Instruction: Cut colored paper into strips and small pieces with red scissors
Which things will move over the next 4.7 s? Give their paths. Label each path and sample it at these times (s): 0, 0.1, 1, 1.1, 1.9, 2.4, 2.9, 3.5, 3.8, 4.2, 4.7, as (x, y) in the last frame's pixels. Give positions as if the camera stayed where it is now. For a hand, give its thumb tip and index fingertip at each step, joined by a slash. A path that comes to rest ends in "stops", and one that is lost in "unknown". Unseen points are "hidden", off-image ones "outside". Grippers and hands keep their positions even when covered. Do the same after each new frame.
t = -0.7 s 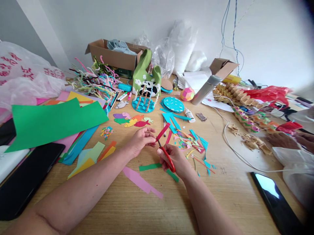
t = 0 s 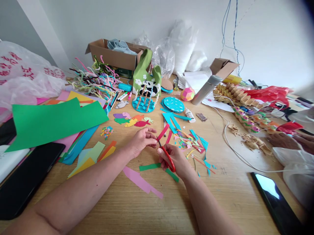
red paper strip: (163, 132) (163, 132) (168, 134) (169, 134) (173, 144) stops

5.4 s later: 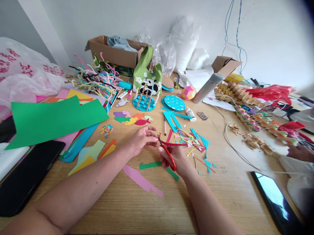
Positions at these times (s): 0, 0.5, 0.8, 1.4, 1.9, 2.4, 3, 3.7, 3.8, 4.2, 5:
left hand: (160, 140)/(156, 131) (159, 140)/(156, 131) (159, 140)/(157, 131) (159, 140)/(157, 131) (159, 140)/(156, 131) (159, 139)/(155, 130) (158, 138)/(156, 130) (158, 138)/(155, 129) (158, 138)/(155, 129) (158, 138)/(155, 129) (153, 129)/(153, 127)

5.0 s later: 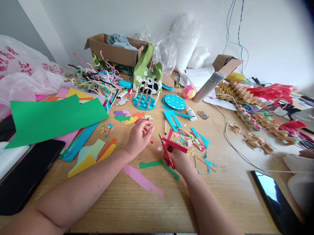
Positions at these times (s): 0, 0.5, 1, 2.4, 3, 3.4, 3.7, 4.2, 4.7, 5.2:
red scissors: (167, 154) (163, 160) (161, 157) (168, 154) stops
red paper strip: (175, 145) (164, 149) (146, 121) (151, 129) stops
left hand: (154, 128)/(154, 126) (161, 144)/(167, 145) (153, 126)/(151, 128) (160, 135)/(159, 139) (160, 136)/(158, 140) (160, 136)/(158, 140) (160, 137)/(158, 140) (161, 137)/(158, 140) stops
right hand: (156, 148)/(166, 154) (164, 152)/(163, 152) (153, 151)/(163, 154) (155, 148)/(165, 153) stops

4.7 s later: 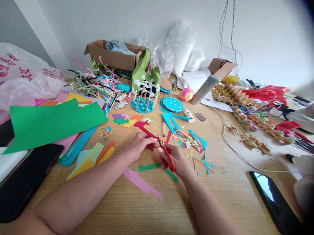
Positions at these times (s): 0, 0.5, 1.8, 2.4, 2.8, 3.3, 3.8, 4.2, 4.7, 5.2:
red paper strip: (148, 133) (148, 133) (153, 132) (156, 131) (156, 131) (153, 131) (159, 131) (161, 131) (161, 133) (161, 134)

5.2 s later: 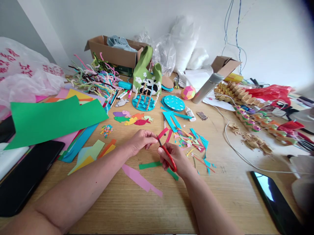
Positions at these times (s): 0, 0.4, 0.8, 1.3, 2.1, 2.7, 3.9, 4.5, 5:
red paper strip: (162, 133) (167, 135) (169, 139) (171, 139) (170, 140) (172, 146) stops

